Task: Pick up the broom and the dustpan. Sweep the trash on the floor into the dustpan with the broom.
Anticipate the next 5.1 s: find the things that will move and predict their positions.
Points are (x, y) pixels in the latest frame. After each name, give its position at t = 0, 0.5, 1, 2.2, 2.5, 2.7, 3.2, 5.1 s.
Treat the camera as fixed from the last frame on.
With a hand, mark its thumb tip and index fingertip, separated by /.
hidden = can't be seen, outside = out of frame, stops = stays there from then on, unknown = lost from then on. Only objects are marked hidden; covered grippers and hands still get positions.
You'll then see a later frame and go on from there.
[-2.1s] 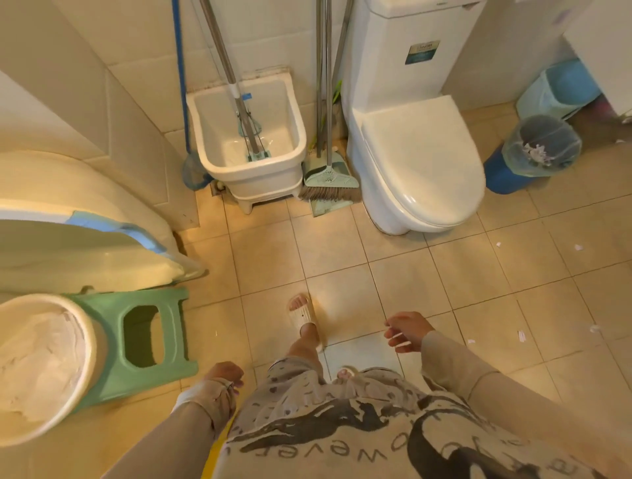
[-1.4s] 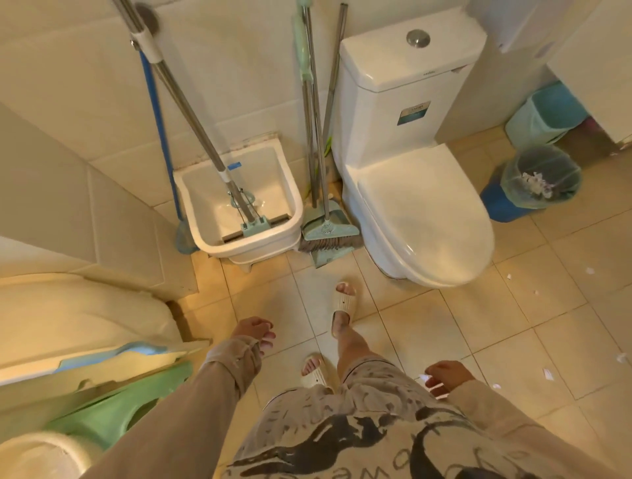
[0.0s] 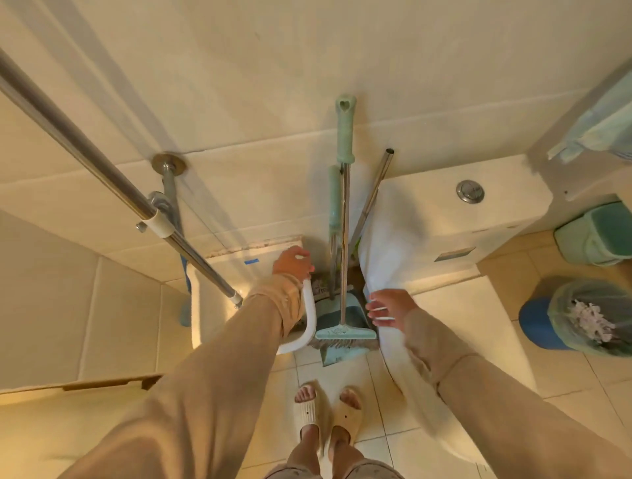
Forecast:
green broom with metal handle: (346, 222) (344, 218) (372, 249) (341, 430) outside outside outside outside
green long-handled dustpan: (342, 314) (337, 313) (338, 314) (336, 346) (336, 380) (333, 420) outside outside
left hand: (304, 262)/(310, 257) (318, 206)/(341, 181) (337, 210)/(342, 206) (354, 347)/(358, 340) (351, 425)/(360, 410) outside/(356, 475) outside outside
right hand: (368, 297)/(367, 301) (350, 180)/(337, 189) (375, 231)/(368, 226) (340, 418)/(345, 424) outside outside outside outside

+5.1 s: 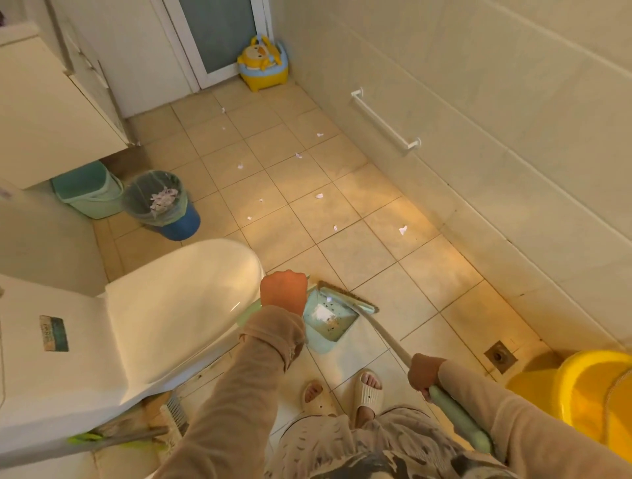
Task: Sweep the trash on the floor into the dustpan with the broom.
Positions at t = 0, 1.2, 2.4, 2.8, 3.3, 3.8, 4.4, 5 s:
green broom with metal handle: (403, 356) (500, 261) (486, 251) (506, 239) (479, 252) (484, 256) (469, 197) (427, 133)
green long-handled dustpan: (327, 319) (408, 231) (422, 197) (421, 198) (422, 194) (418, 196) (394, 185) (375, 174)
left hand: (296, 286)/(291, 282) (381, 202)/(370, 198) (406, 156)/(402, 157) (405, 165)/(400, 166) (407, 160)/(403, 161) (395, 159)/(391, 160) (357, 166)/(346, 167) (339, 177)/(326, 182)
right hand: (413, 379)/(414, 376) (515, 293)/(522, 286) (498, 275)/(503, 270) (516, 266)/(519, 261) (484, 271)/(487, 272) (508, 277)/(502, 284) (486, 219)/(489, 213) (440, 146)/(444, 135)

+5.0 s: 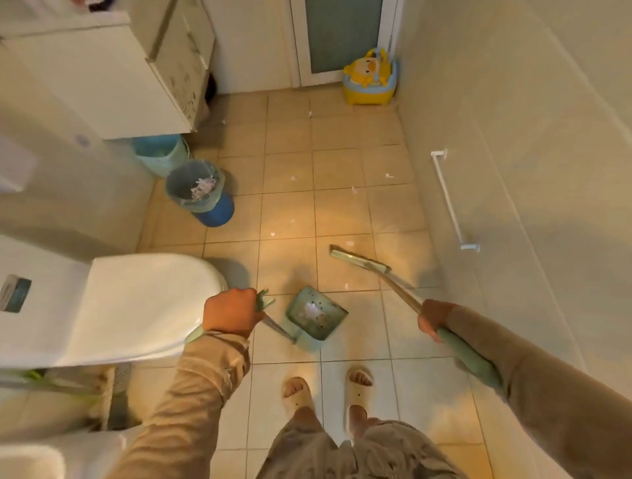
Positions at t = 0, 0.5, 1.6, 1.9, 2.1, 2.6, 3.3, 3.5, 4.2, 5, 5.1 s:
green broom with metal handle: (410, 298) (401, 327) (399, 344) (415, 299) (437, 245) (418, 187) (422, 189) (412, 200) (415, 194) (331, 122) (333, 129)
green long-handled dustpan: (315, 316) (317, 319) (286, 315) (300, 281) (328, 246) (353, 202) (347, 202) (343, 203) (326, 195) (303, 169) (303, 169)
left hand: (260, 304)/(247, 300) (268, 309)/(255, 305) (265, 316)/(252, 311) (268, 279)/(257, 278) (289, 246)/(275, 248) (315, 193)/(304, 200) (314, 188)/(302, 193) (310, 187)/(297, 193) (293, 190)/(279, 201) (280, 180)/(270, 191) (277, 181)/(266, 192)
right hand: (422, 322)/(425, 319) (421, 354)/(424, 359) (435, 387)/(436, 377) (445, 341)/(445, 334) (453, 270)/(455, 263) (428, 199)/(430, 203) (441, 207)/(441, 199) (423, 216)/(424, 211) (436, 212)/(438, 200) (347, 124)/(348, 132) (352, 128)/(354, 139)

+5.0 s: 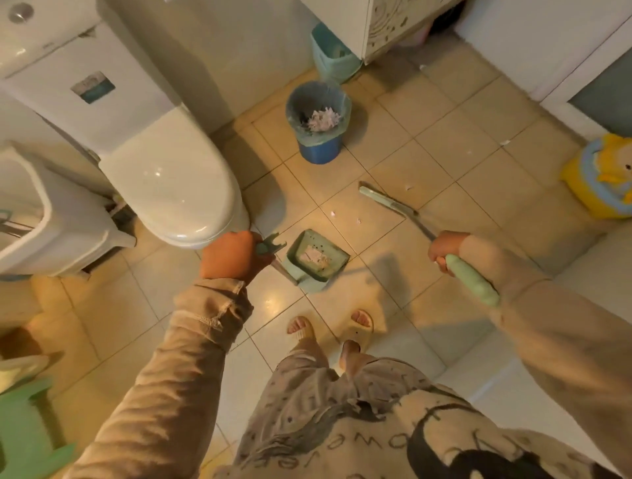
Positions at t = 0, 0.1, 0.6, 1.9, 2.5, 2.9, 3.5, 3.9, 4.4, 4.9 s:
green broom with metal handle: (427, 232) (422, 240) (426, 294) (403, 292) (457, 339) (544, 341) (518, 326) (529, 357) (591, 329) (543, 346)
green long-handled dustpan: (316, 259) (318, 258) (308, 263) (288, 265) (359, 260) (431, 261) (474, 243) (477, 236) (506, 239) (501, 234)
left hand: (274, 249)/(260, 245) (272, 247)/(257, 241) (266, 234)/(250, 227) (245, 246)/(232, 240) (325, 224)/(318, 215) (412, 209)/(396, 199) (472, 192)/(456, 181) (474, 191)/(460, 181) (505, 193)/(491, 184) (508, 192)/(496, 180)
right hand: (435, 258)/(433, 259) (435, 267)/(431, 272) (458, 324)/(458, 324) (424, 318)/(433, 319) (451, 371)/(464, 376) (533, 378)/(549, 379) (505, 352)/(517, 351) (515, 388)/(540, 393) (568, 347)/(567, 353) (528, 381)/(548, 379)

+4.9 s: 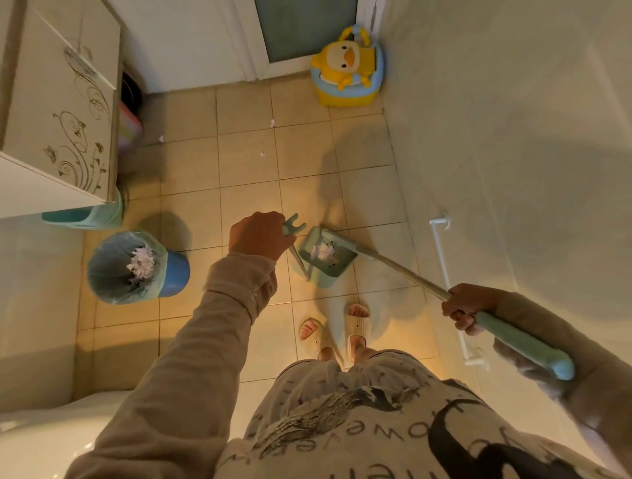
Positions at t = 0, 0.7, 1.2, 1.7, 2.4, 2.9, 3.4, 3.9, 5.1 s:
green broom with metal handle: (430, 286) (410, 281) (347, 222) (291, 138) (311, 157) (331, 156) (338, 100) (307, 22) (304, 68)
green long-handled dustpan: (325, 255) (302, 264) (257, 252) (241, 224) (237, 227) (240, 225) (256, 148) (259, 91) (238, 90)
left hand: (293, 230)/(278, 226) (261, 247)/(248, 245) (204, 266)/(193, 274) (198, 247)/(189, 254) (188, 244)/(179, 253) (197, 240)/(188, 247) (208, 160)/(198, 169) (213, 91)/(205, 106) (209, 87)/(201, 102)
right hand: (450, 317)/(455, 312) (427, 310)/(432, 310) (369, 241)/(369, 234) (314, 140)/(314, 135) (333, 154)/(326, 149) (350, 165)/(347, 153) (356, 111)/(356, 95) (326, 32)/(326, 14) (325, 69)/(328, 65)

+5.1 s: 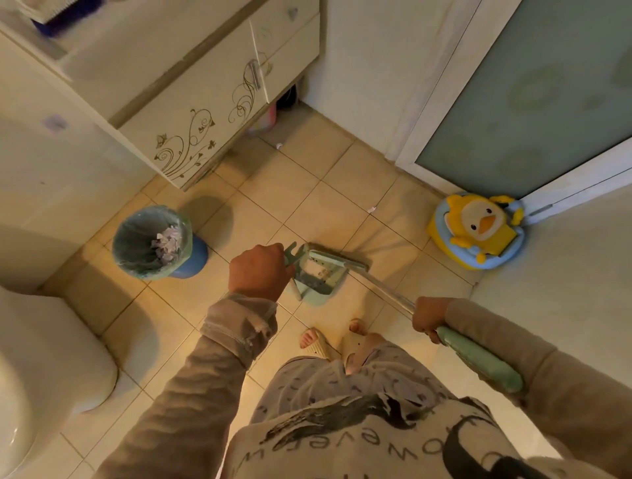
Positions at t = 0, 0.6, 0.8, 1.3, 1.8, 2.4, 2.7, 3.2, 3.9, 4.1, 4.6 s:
green broom with metal handle: (400, 304) (498, 230) (521, 194) (508, 202) (521, 232) (475, 229) (488, 213) (432, 106) (349, 67) (373, 93) (421, 78)
green long-handled dustpan: (318, 276) (375, 228) (403, 220) (414, 210) (408, 214) (393, 210) (380, 206) (353, 160) (335, 125) (334, 129) (334, 142)
white paper scrap: (278, 145) (278, 145) (278, 145) (278, 145) (278, 145) (278, 145) (278, 145) (278, 145) (300, 113) (313, 92) hidden
left hand: (292, 257)/(277, 255) (331, 210)/(319, 208) (354, 198)/(341, 196) (373, 204)/(360, 206) (373, 194)/(357, 193) (368, 191)/(351, 191) (346, 191)/(332, 192) (320, 176)/(308, 184) (313, 143)/(299, 156) (309, 142)/(299, 155) (301, 143)/(288, 155)
right hand: (418, 326)/(423, 333) (511, 251)/(528, 243) (532, 216)/(547, 207) (524, 227)/(528, 219) (538, 252)/(555, 240) (489, 253)/(495, 248) (501, 233)/(518, 220) (454, 120)/(464, 105) (368, 73)/(371, 76) (398, 92)/(394, 101) (452, 75)/(449, 68)

